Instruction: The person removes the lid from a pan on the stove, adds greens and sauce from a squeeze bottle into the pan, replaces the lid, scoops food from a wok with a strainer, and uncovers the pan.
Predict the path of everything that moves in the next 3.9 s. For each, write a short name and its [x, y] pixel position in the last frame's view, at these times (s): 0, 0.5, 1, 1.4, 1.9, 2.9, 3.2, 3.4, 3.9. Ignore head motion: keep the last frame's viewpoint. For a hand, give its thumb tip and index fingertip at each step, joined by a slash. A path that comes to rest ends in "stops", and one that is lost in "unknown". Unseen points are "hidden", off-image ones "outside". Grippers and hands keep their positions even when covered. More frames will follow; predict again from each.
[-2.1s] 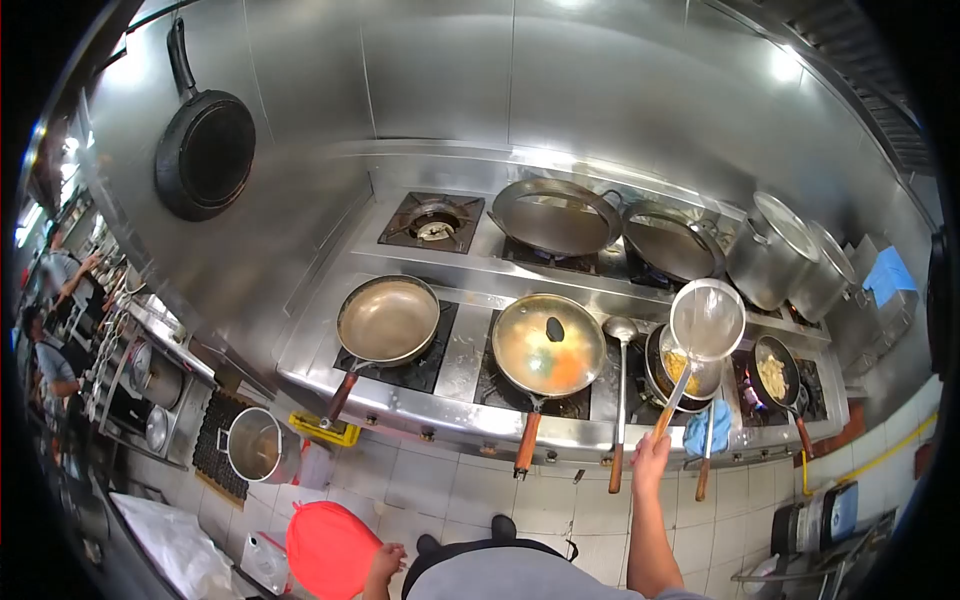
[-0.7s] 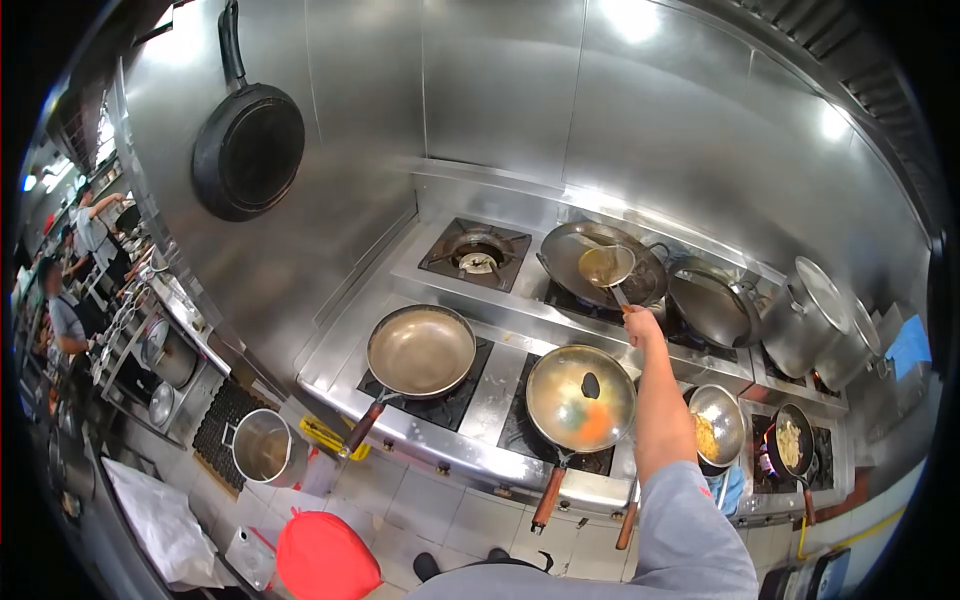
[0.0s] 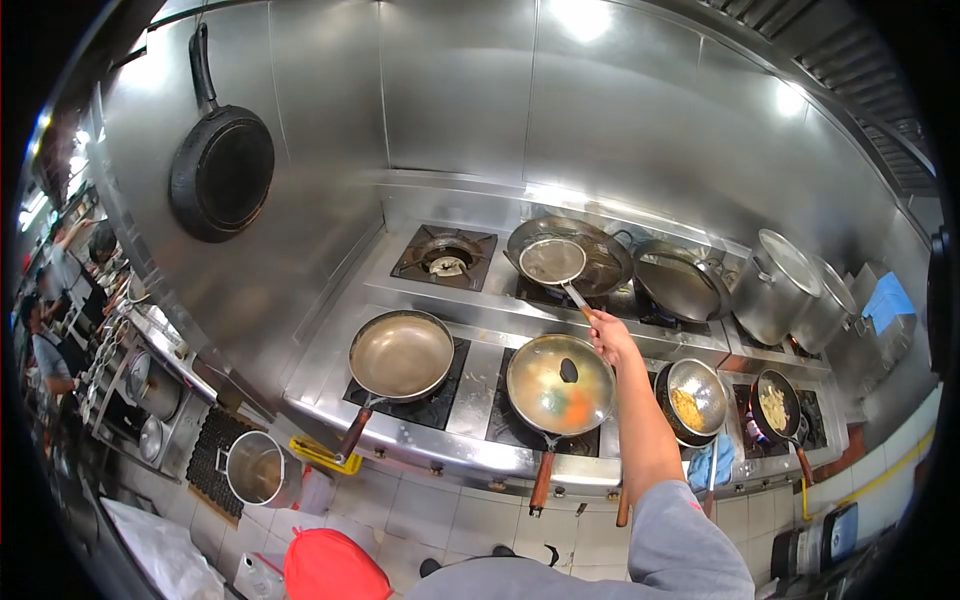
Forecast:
mesh skimmer with wooden handle: [558, 268] [632, 244] [599, 269] [571, 276] [578, 268] [585, 281] [589, 267] [611, 253] [618, 269]
right hand: [592, 314]/[588, 309] [650, 287]/[653, 277] [624, 300]/[620, 299] [600, 306]/[601, 301] [602, 314]/[601, 306] [605, 316]/[602, 311] [612, 310]/[613, 301] [635, 297]/[637, 289] [652, 317]/[657, 302]

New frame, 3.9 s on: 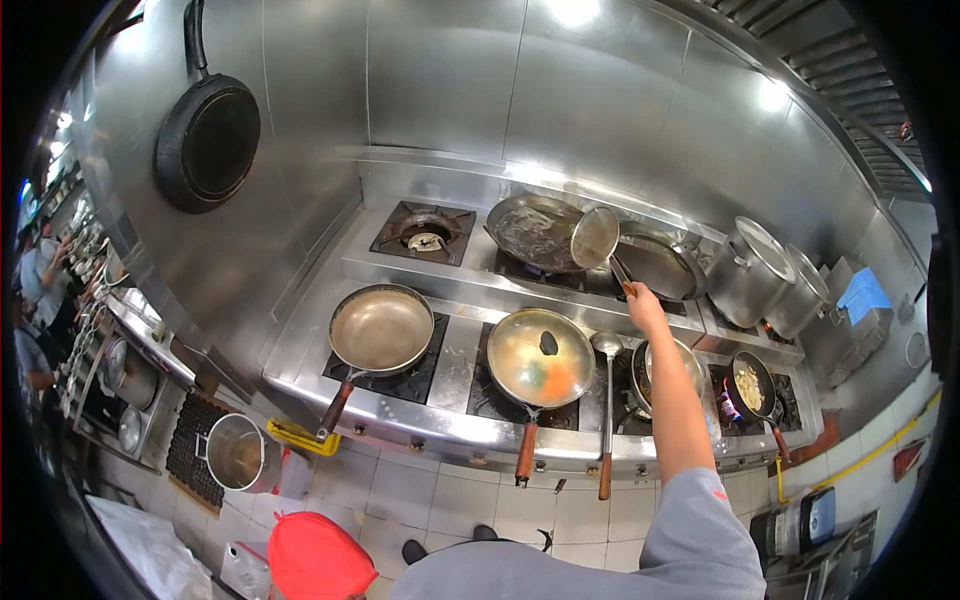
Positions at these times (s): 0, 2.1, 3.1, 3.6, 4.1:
mesh skimmer with wooden handle: [598, 244] [528, 229] [559, 246] [566, 237] [574, 228]
right hand: [632, 292]/[636, 278] [557, 261]/[559, 256] [574, 281]/[576, 276] unknown

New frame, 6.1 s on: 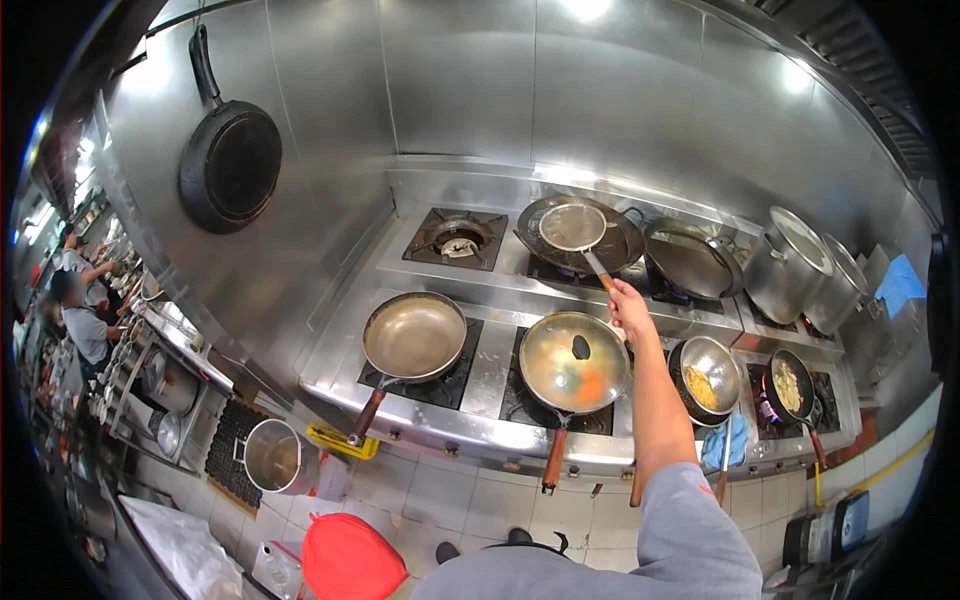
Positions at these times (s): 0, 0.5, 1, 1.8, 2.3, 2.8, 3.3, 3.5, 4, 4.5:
mesh skimmer with wooden handle: [578, 235] [605, 229] [635, 243] [619, 238] [607, 234] [720, 356] [711, 382] stops
right hand: [614, 284]/[615, 275] [624, 272]/[621, 276] [649, 286]/[651, 287] unknown

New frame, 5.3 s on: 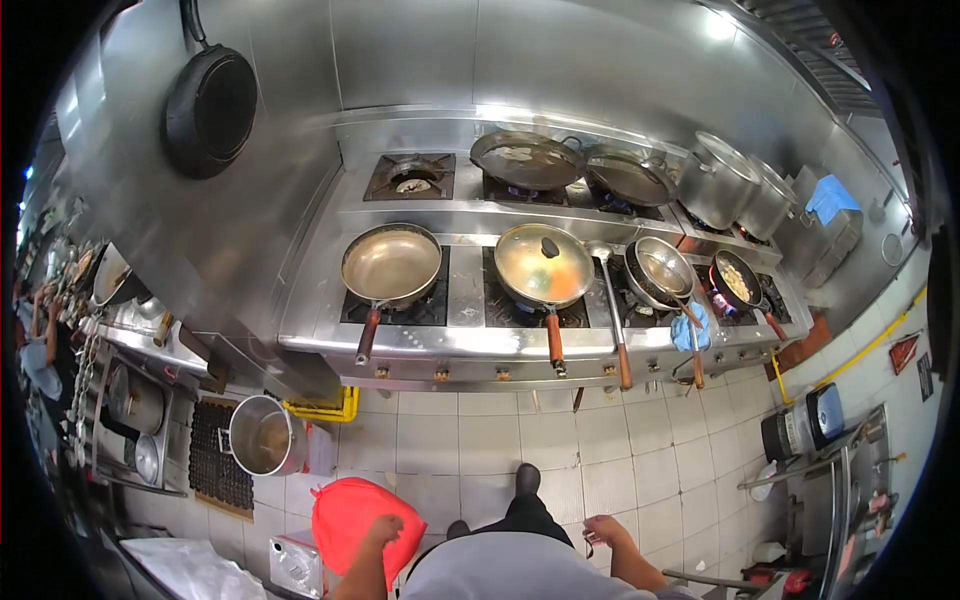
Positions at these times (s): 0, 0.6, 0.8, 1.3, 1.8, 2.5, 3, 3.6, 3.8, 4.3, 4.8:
left hand: [401, 518]/[403, 521] [402, 526]/[404, 526] [406, 530]/[408, 529] [464, 568]/[464, 574] outside outside outside outside outside unknown
right hand: [586, 518]/[585, 520] [573, 500]/[574, 503] [559, 469]/[559, 472] [516, 386]/[520, 381] [494, 373]/[499, 377] [493, 378]/[499, 382] [466, 403]/[471, 403] [515, 474]/[516, 474] [472, 508]/[468, 504] [499, 537]/[499, 532] [426, 586]/[422, 582]

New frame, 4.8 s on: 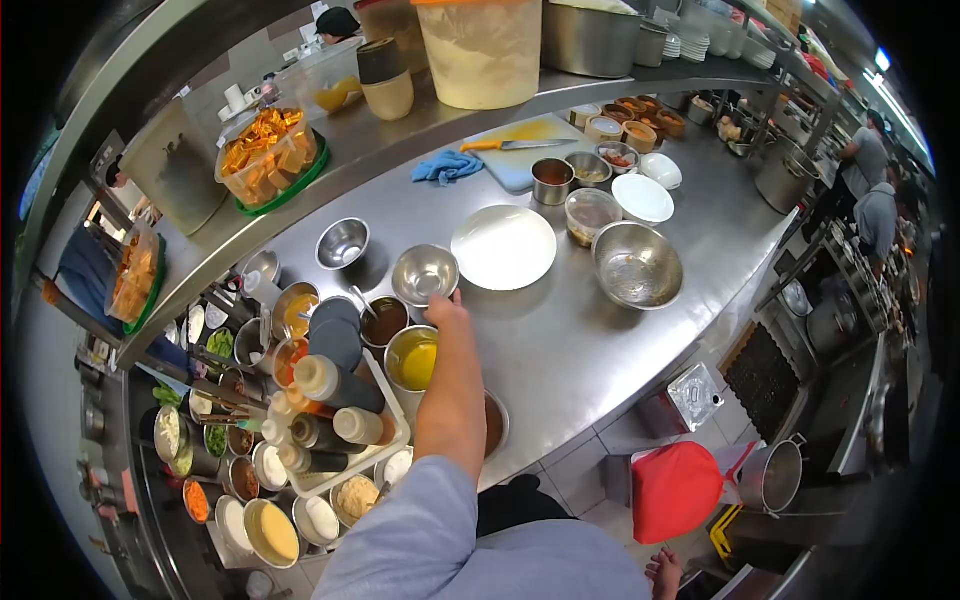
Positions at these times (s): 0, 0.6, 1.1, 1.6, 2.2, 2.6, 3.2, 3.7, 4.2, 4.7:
small steel bowl: [425, 274] [341, 241] [337, 240] [337, 240] hidden hidden hidden hidden hidden hidden
left hand: [433, 287]/[431, 289] [346, 250]/[349, 253] [423, 227]/[426, 225] [700, 447]/[703, 446] [640, 416]/[653, 407] [620, 465]/[631, 450] [608, 518]/[610, 516] [635, 571]/[632, 561] [645, 519]/[641, 510] [639, 541]/[636, 537]
right hand: [662, 552]/[663, 548] [654, 591]/[649, 593] [645, 575]/[645, 573] outside outside outside outside outside outside outside

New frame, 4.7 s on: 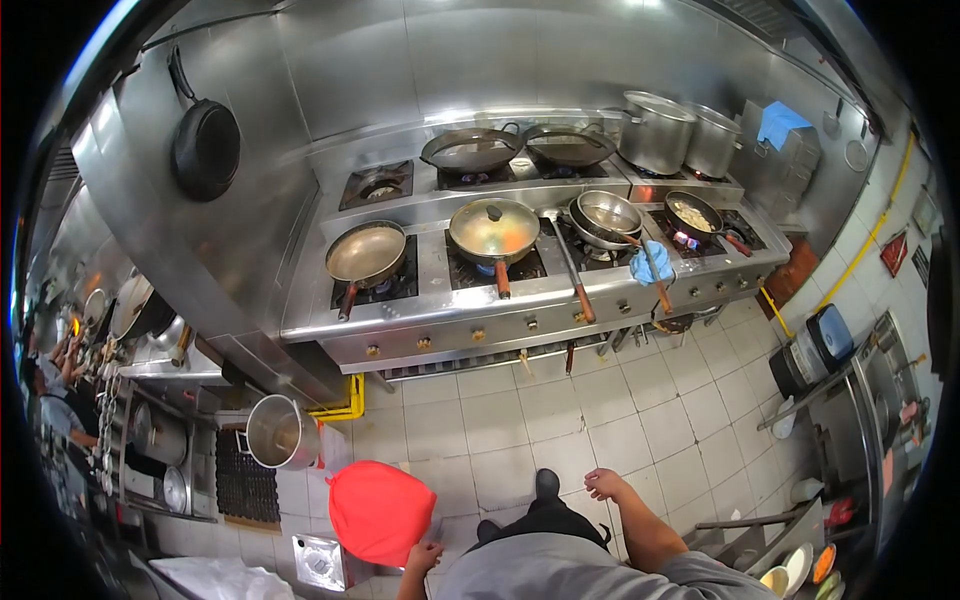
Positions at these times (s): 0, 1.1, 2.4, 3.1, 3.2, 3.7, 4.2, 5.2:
left hand: [440, 543]/[441, 546] [427, 554]/[427, 555] [429, 559]/[431, 560] [424, 559]/[427, 556] [427, 561]/[429, 556] [428, 561]/[430, 555] stops

